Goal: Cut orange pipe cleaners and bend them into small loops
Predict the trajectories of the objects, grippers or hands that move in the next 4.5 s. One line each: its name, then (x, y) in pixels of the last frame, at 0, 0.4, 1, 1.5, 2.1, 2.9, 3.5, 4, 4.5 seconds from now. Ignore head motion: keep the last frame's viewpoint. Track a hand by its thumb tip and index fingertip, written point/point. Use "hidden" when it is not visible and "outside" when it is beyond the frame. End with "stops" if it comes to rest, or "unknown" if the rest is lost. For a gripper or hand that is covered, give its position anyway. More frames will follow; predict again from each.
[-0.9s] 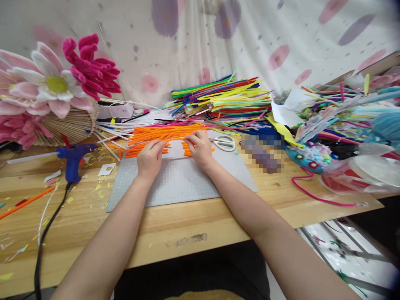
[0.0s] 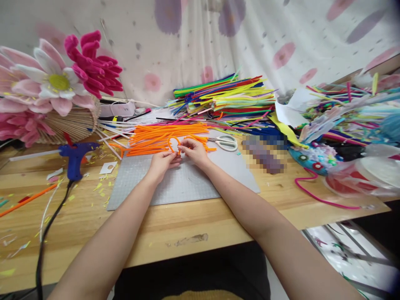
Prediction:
orange pipe cleaner: (173, 140) (173, 141) (173, 143) (182, 148) (187, 153) (195, 140) hidden hidden hidden
orange pipe cleaner: hidden hidden hidden hidden hidden hidden (173, 146) (177, 139) (179, 143)
left hand: (180, 152)/(180, 154) (181, 154)/(181, 155) (185, 157)/(183, 159) (189, 162)/(186, 166) (192, 164)/(189, 167) (151, 147)/(151, 144) (165, 146)/(170, 147) (168, 148)/(171, 143) (185, 155)/(186, 150)
right hand: (178, 147)/(179, 147) (177, 148)/(179, 149) (176, 151)/(180, 151) (184, 138)/(177, 144) (184, 141)/(183, 144) (195, 139)/(197, 141) (178, 146)/(178, 144) (186, 139)/(187, 142) (180, 146)/(184, 148)

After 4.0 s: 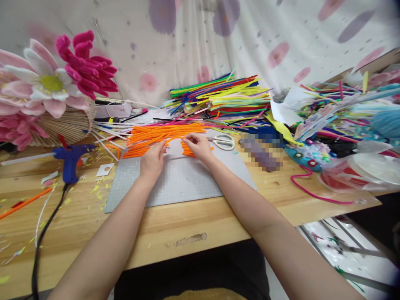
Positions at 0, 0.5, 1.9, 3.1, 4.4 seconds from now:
orange pipe cleaner: (174, 139) (176, 143) (184, 149) (194, 138) hidden
left hand: (165, 148)/(168, 144) (182, 155)/(183, 150) (187, 162)/(189, 161) (156, 146)/(156, 144) (158, 149)/(161, 147)
right hand: (183, 139)/(184, 142) (177, 146)/(181, 148) (184, 141)/(179, 143) (194, 134)/(199, 137) (177, 149)/(176, 150)

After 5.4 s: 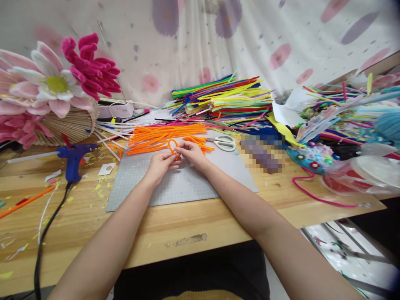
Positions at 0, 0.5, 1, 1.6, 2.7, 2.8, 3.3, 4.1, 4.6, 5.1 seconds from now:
orange pipe cleaner: (172, 142) (170, 148) (173, 147) (184, 152) (193, 141) hidden hidden hidden hidden hidden
orange pipe cleaner: (172, 152) (172, 152) (172, 152) (172, 152) (174, 153) (173, 149) (175, 146) (176, 144) (176, 146) (182, 150)
left hand: (179, 156)/(180, 156) (181, 159)/(180, 160) (183, 160)/(182, 161) (187, 166)/(188, 164) (163, 156)/(164, 157) (161, 153)/(162, 153) (168, 149)/(171, 147) (182, 157)/(183, 156) (184, 158)/(186, 158) (184, 163)/(186, 162)
right hand: (175, 149)/(178, 151) (174, 153)/(177, 155) (176, 152)/(179, 153) (182, 143)/(180, 146) (192, 139)/(192, 137) (195, 133)/(195, 131) (181, 145)/(181, 147) (179, 143)/(181, 147) (177, 144)/(180, 147) (183, 140)/(176, 142)

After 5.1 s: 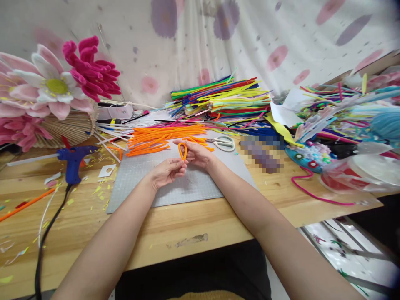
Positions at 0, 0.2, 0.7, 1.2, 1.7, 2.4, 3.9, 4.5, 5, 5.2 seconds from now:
orange pipe cleaner: (182, 151) (184, 150) (185, 152) (184, 148) (192, 138) (193, 139) hidden hidden hidden hidden
left hand: (184, 164)/(186, 163) (183, 163)/(185, 161) (181, 163)/(185, 161) (183, 159)/(185, 158) (153, 145)/(152, 145) (148, 152)/(148, 151) (159, 148)/(160, 146) (178, 154)/(177, 154) (181, 158)/(180, 158) (180, 160)/(181, 160)
right hand: (183, 141)/(176, 143) (183, 141)/(179, 144) (184, 139)/(186, 143) (183, 137)/(183, 142) (194, 133)/(196, 135) (198, 133)/(195, 129) (179, 145)/(180, 147) (177, 148)/(180, 150) (176, 151)/(178, 152) (175, 154)/(177, 155)

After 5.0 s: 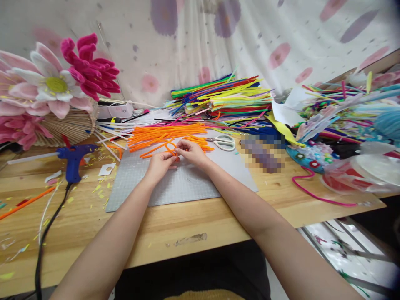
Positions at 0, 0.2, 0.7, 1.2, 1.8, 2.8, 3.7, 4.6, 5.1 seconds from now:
orange pipe cleaner: (170, 146) (169, 148) (170, 148) (181, 150) (184, 150) (187, 152) (191, 139) hidden hidden
orange pipe cleaner: (163, 152) (163, 152) (163, 152) (163, 152) (163, 152) (163, 152) (168, 150) (174, 145) (175, 148)
left hand: (180, 157)/(180, 157) (179, 159)/(181, 159) (177, 158)/(177, 162) (187, 164)/(188, 163) (189, 164)/(189, 162) (195, 165)/(191, 163) (161, 150)/(162, 152) (182, 156)/(184, 153) (182, 161)/(184, 161)
right hand: (176, 150)/(177, 151) (174, 153)/(177, 154) (174, 153)/(176, 154) (183, 142)/(177, 148) (185, 142)/(181, 145) (184, 141)/(191, 143) (189, 135)/(189, 137) (177, 145)/(181, 149) (176, 148)/(179, 151)

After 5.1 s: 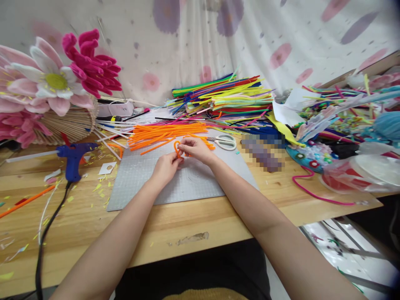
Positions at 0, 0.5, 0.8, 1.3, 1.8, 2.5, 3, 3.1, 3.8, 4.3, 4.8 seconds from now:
orange pipe cleaner: (177, 147) (180, 151) (182, 153) (185, 152) (188, 148) (196, 137) hidden hidden hidden hidden hidden
orange pipe cleaner: (157, 147) (157, 147) (157, 147) (157, 147) (157, 147) (164, 147) (172, 149) (173, 149) (179, 145) (178, 148) (180, 149)
left hand: (183, 160)/(185, 160) (189, 164)/(187, 162) (190, 167)/(186, 168) (190, 165)/(187, 160) (193, 163)/(184, 154) (153, 151)/(153, 150) (163, 149)/(166, 150) (164, 148)/(166, 150) (181, 154)/(181, 154) (184, 155)/(183, 156) (185, 158)/(184, 158)
right hand: (178, 147)/(180, 150) (185, 142)/(176, 143) (184, 145)/(176, 147) (183, 143)/(183, 145) (188, 136)/(191, 138) (198, 129)/(196, 134) (182, 150)/(180, 147) (182, 151)/(182, 151) (181, 142)/(183, 146) (177, 148)/(183, 151) (179, 149)/(183, 151)

